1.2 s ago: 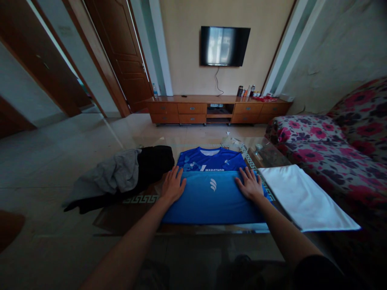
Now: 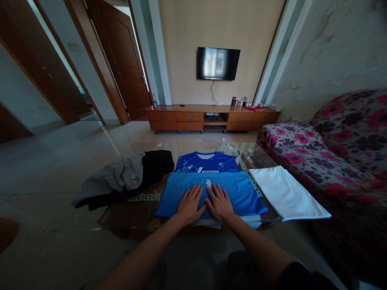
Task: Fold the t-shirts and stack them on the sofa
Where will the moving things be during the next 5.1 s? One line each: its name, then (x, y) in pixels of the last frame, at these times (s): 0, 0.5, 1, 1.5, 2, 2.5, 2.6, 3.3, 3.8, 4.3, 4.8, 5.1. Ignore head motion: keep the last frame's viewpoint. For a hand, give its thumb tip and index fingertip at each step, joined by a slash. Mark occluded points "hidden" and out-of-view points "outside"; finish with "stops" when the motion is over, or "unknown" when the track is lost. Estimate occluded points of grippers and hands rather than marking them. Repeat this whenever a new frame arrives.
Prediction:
blue marathon t-shirt: (210, 186) (209, 188) (208, 187) (208, 187) (208, 187) (208, 187) (208, 188) (208, 194) stops
left hand: (206, 205)/(203, 189) (186, 203)/(180, 188) (182, 204)/(175, 189) (181, 196)/(176, 181) (182, 190)/(176, 177) (179, 188)/(172, 177) (178, 189)/(171, 178) (180, 190)/(174, 179) (178, 181)/(174, 173) (179, 166)/(178, 161) (180, 162)/(179, 157) (181, 159)/(182, 159)
right hand: (206, 200)/(208, 187) (233, 199)/(240, 187) (241, 201)/(249, 189) (234, 192)/(239, 181) (236, 187)/(241, 178) (236, 187)/(243, 178) (236, 187)/(243, 178) (234, 188)/(239, 178) (239, 181)/(245, 173) (236, 166)/(238, 161) (232, 161)/(232, 157) (230, 159)/(230, 159)

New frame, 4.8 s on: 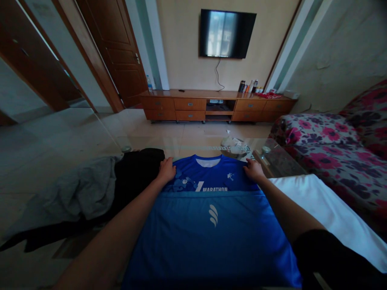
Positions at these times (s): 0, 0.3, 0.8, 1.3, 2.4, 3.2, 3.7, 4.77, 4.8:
blue marathon t-shirt: (213, 221) (213, 220) (221, 257) (220, 260) (216, 243) (216, 244) (217, 240) (218, 235) (217, 235)
left hand: (174, 166)/(173, 159) (175, 164)/(177, 164) (148, 217)/(153, 212) (166, 286)/(183, 275) (175, 249)/(169, 214) (206, 219)/(206, 198) (204, 222)/(195, 196) (192, 215)/(189, 194) (191, 214)/(189, 194)
right hand: (245, 166)/(246, 160) (245, 165)/(244, 163) (295, 221)/(291, 214) unknown

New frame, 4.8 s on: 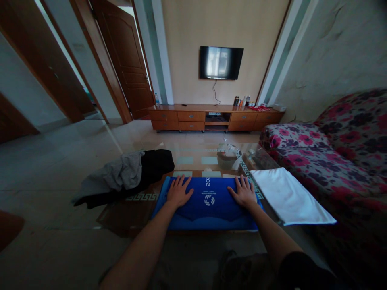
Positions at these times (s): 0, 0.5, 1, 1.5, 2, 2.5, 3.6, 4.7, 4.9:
blue marathon t-shirt: (209, 204) (209, 203) (210, 201) (209, 198) (210, 198) (210, 199) (223, 196) (213, 193) (213, 194)
left hand: (192, 189)/(190, 178) (184, 186)/(178, 176) (178, 183)/(172, 176) (176, 182)/(169, 176) (173, 190)/(165, 185) (173, 192)/(174, 188) (231, 217)/(233, 220) (215, 200)/(218, 198) (220, 206)/(223, 205)
right hand: (230, 188)/(237, 178) (231, 187)/(241, 179) (235, 188)/(244, 180) (237, 185)/(246, 178) (233, 185)/(240, 178) (216, 187)/(215, 182) (217, 178)/(206, 180) (224, 182)/(225, 176) (227, 182)/(229, 178)

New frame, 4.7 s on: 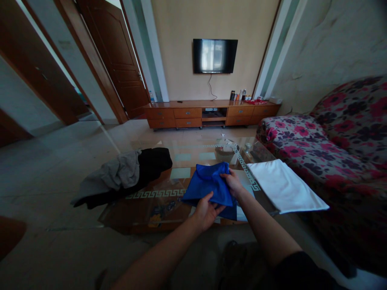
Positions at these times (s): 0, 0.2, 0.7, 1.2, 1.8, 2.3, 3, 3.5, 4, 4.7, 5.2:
blue marathon t-shirt: (210, 187) (211, 187) (213, 187) (213, 188) (214, 189) (217, 192) (215, 201) (220, 204) (220, 211) (209, 159) (210, 190)
left hand: (213, 193)/(216, 191) (218, 199)/(221, 198) (221, 202)/(222, 200) (223, 209)/(224, 210) (229, 214)/(232, 225) (204, 201)/(206, 190) (192, 187)/(195, 173) (193, 194)/(198, 182) (198, 197)/(203, 191) (181, 160)/(181, 150) (181, 161)/(180, 160)
right hand: (221, 176)/(222, 169) (224, 175)/(226, 171) (229, 180)/(227, 171) (231, 176)/(231, 175) (234, 176)/(242, 169) (230, 179)/(237, 177) (221, 183)/(222, 178) (225, 190)/(223, 182) (226, 192)/(224, 184) (229, 154)/(229, 147) (227, 160)/(226, 157)

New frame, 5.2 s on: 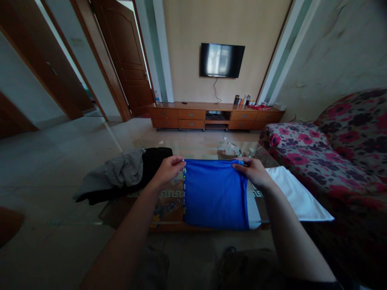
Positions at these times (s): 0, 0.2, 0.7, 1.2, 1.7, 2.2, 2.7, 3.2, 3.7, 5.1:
blue marathon t-shirt: (215, 193) (215, 158) (210, 184) (211, 187) (212, 186) (213, 188) (214, 189) (214, 191) (216, 191) (216, 195)
left hand: (187, 162)/(186, 162) (183, 157)/(184, 153) (183, 205)/(190, 207) (211, 208)/(213, 203) (228, 206)/(232, 201) (231, 208)/(236, 202) (232, 214)/(239, 208) (239, 230)/(241, 210) (216, 202)/(219, 192) (195, 210)/(196, 207)
right hand: (234, 165)/(233, 161) (237, 159)/(236, 153) (236, 203)/(229, 199) (236, 208)/(230, 199) (243, 205)/(239, 201) (244, 199)/(240, 198) (242, 196)/(239, 197) (225, 191)/(224, 184) (223, 191)/(227, 179) (234, 188)/(237, 191)

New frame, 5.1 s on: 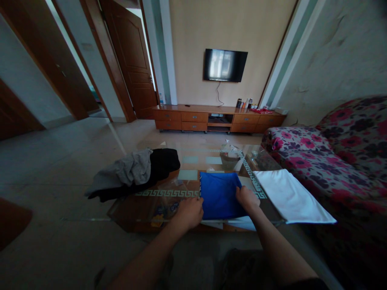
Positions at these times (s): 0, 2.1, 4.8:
blue marathon t-shirt: (221, 195) (276, 176) (283, 190)
right hand: (238, 188)/(241, 192) (285, 161)/(278, 151) (294, 193)/(297, 199)

